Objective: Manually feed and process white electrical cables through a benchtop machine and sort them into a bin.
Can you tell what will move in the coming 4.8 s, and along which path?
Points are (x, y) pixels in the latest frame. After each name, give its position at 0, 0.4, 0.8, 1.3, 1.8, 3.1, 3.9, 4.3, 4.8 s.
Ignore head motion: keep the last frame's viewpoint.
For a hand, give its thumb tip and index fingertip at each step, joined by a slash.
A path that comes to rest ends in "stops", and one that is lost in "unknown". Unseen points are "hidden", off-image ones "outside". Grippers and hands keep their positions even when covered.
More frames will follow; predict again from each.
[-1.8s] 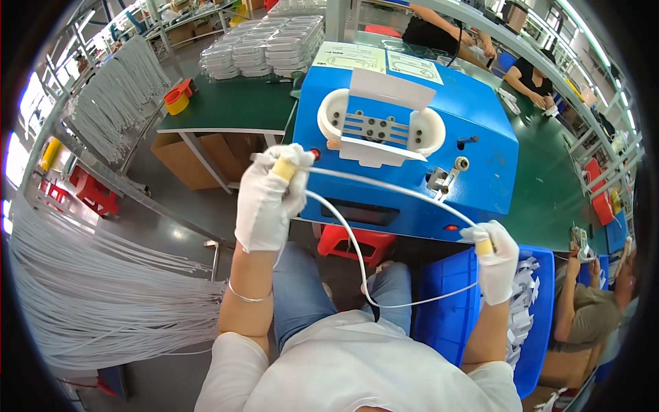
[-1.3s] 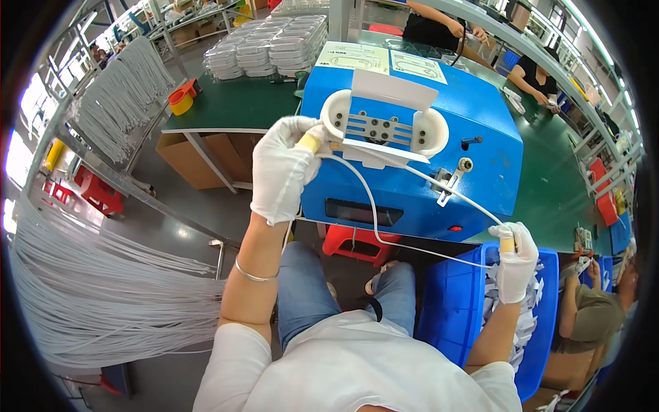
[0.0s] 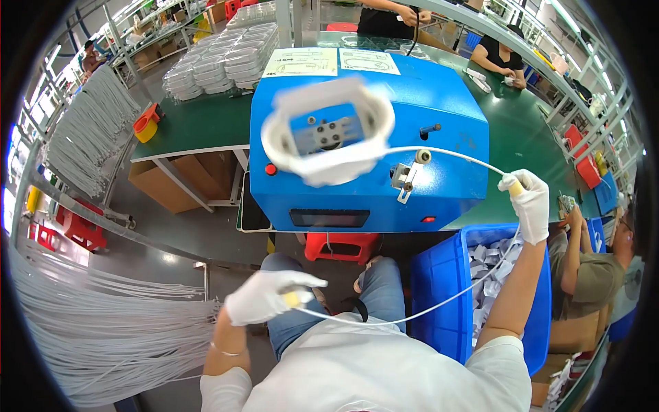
white electrical cable: (474, 161) (391, 156) (344, 165) (346, 160) (381, 138) (400, 130) (344, 98) (391, 140) (390, 147)
white folded paper sleeve: (321, 98) (321, 98) (321, 98) (321, 98) (321, 98) (350, 91) (331, 96) (321, 97) (329, 99)
left hand: (308, 298)/(317, 285) (355, 298)/(361, 281) (333, 297)/(339, 287) (387, 290)/(395, 276) (315, 68)/(336, 58) (313, 101)/(317, 87) (311, 104)/(309, 89) (287, 99)/(279, 68) (294, 174)/(307, 170)
right hand: (507, 172)/(505, 183) (482, 180)/(479, 191) (472, 178)/(468, 197) (466, 179)/(460, 190) (441, 67)/(441, 64) (343, 84)/(337, 73) (348, 105)/(346, 96) (327, 101)/(336, 101) (354, 124)/(344, 100)

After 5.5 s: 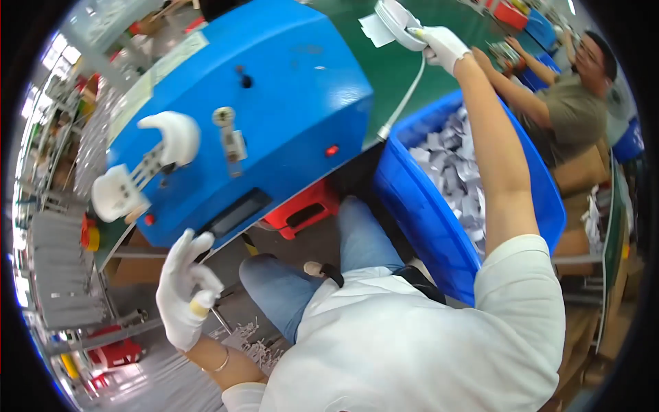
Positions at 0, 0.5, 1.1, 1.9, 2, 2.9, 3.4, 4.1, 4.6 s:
white electrical cable: (410, 36) (437, 87) (437, 87) hidden hidden hidden hidden hidden hidden
white folded paper sleeve: (385, 23) (440, 76) (440, 76) hidden hidden hidden hidden hidden hidden
white folded paper sleeve: hidden hidden (328, 183) (125, 139) (121, 141) stops
white electrical cable: hidden hidden hidden hidden hidden outside (143, 376) (278, 296) (293, 288)
left hand: (216, 301)/(184, 231) (217, 261)/(194, 227) (268, 196)/(260, 160) (143, 205)/(161, 203) (154, 203)/(173, 200) (127, 411)/outside (237, 343)/(253, 335) outside (187, 254)/(209, 252)
right hand: (413, 31)/(414, 42) (437, 174)/(437, 171) (333, 107)/(330, 122) (152, 113)/(153, 94) (146, 113)/(146, 96) (246, 146)/(186, 99) (138, 313)/(141, 271) (434, 109)/(389, 118) (292, 239)/(294, 227)

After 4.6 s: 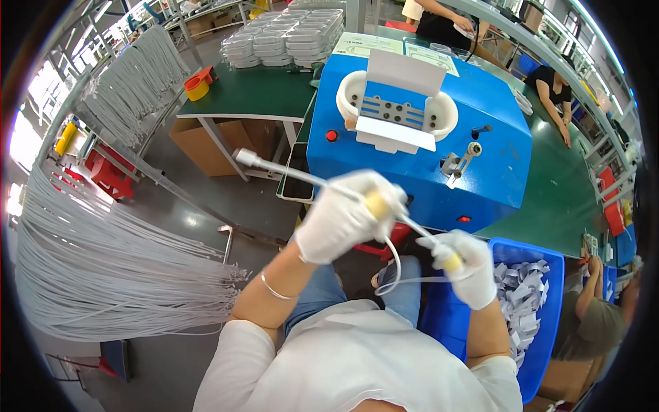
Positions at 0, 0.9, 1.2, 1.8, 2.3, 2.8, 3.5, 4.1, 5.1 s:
white folded paper sleeve: (405, 75) (405, 75) (405, 75) (405, 75) (405, 75) (405, 75) (405, 75) (392, 71) (396, 78)
white electrical cable: (417, 280) (529, 161) (515, 148) (505, 160) (429, 149) (387, 161) (429, 132) (341, 101) (446, 133)
left hand: (395, 194)/(391, 207) (342, 117)/(335, 111) (309, 130)/(291, 98) (358, 265)/(365, 265) (382, 287)/(390, 269) (391, 289)/(399, 282) (415, 50)/(435, 52) (344, 68)/(353, 66) (380, 83)/(385, 72)
right hand: (435, 250)/(430, 243) (551, 175)/(545, 179) (533, 158)/(529, 161) (539, 186)/(536, 196) (517, 196)/(514, 206) (509, 179)/(503, 196) (479, 67)/(483, 60) (441, 101)/(431, 88) (419, 78)/(410, 69)

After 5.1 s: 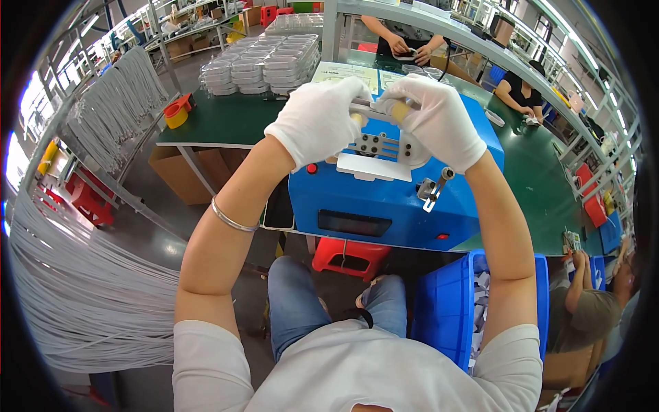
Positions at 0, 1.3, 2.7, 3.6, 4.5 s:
white folded paper sleeve: (371, 108) (372, 113) (543, 192) (543, 192) hidden
white electrical cable: (420, 157) (414, 160) (538, 194) (538, 194) hidden
white folded paper sleeve: hidden hidden hidden (405, 140) (372, 116)
left hand: (356, 115)/(361, 103) (305, 171)/(314, 154) (330, 236)/(318, 210) (331, 126)/(337, 104) (350, 177)/(356, 182)
right hand: (393, 108)/(385, 100) (391, 133)/(383, 113) (486, 302)/(486, 297) (461, 145)/(451, 128) (402, 110)/(401, 106)

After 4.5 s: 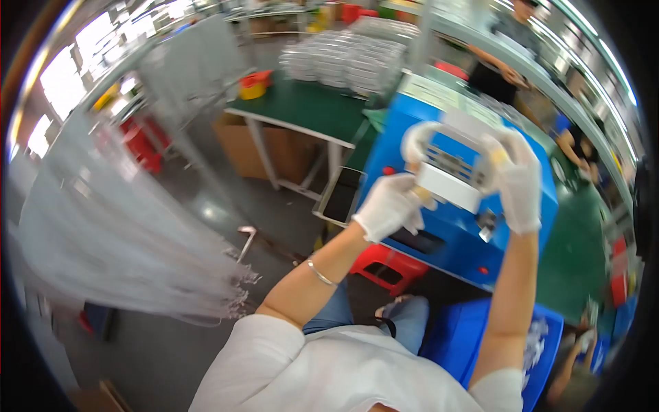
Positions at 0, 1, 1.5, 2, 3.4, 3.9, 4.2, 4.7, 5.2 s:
white electrical cable: hidden (197, 161) (444, 257) (472, 284) (544, 211) (549, 228) (529, 222) (475, 204) (459, 210)
left hand: (427, 190)/(429, 197) (368, 258)/(386, 269) (390, 283)/(404, 225) (331, 234)/(339, 249) (390, 159)/(373, 129) (367, 247)/(370, 240) (400, 309)/(408, 301) (379, 311)/(386, 302) (411, 317)/(419, 311)
right hand: (489, 142)/(487, 138) (454, 206)/(435, 181) (502, 273)/(488, 280) (527, 292)/(534, 277) (555, 217)/(551, 221) (566, 250)/(562, 256) (562, 265)/(556, 273) (536, 239)/(530, 247) (535, 239)/(529, 245)

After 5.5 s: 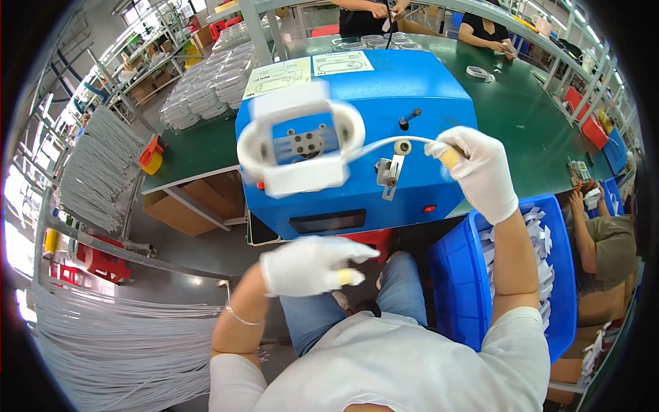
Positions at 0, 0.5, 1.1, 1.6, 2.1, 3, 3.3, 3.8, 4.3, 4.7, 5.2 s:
white folded paper sleeve: (290, 103) (290, 103) (287, 107) (298, 110) (300, 106) (301, 110) (297, 111) (312, 129) (525, 147) (525, 147) hidden
white electrical cable: (352, 149) (361, 142) (356, 136) (353, 144) (360, 144) (359, 137) (358, 143) (371, 82) (528, 155) (528, 155) hidden
left hand: (358, 280)/(373, 254) (277, 61)/(297, 58) (238, 120)/(250, 110) (275, 123)/(279, 113) (281, 124)/(280, 99) (239, 142)/(235, 124) (239, 173)/(240, 147) (302, 282)/(282, 166) (260, 261)/(263, 257) (220, 308)/(227, 312) (236, 279)/(243, 283)
right hand: (434, 149)/(435, 149) (376, 56)/(376, 54) (334, 86)/(315, 78) (344, 117)/(324, 96) (312, 109)/(302, 105) (317, 91)/(312, 101) (317, 116)/(307, 107) (398, 99)/(378, 83) (554, 255)/(558, 266) (539, 309)/(536, 314) (473, 271)/(471, 270)

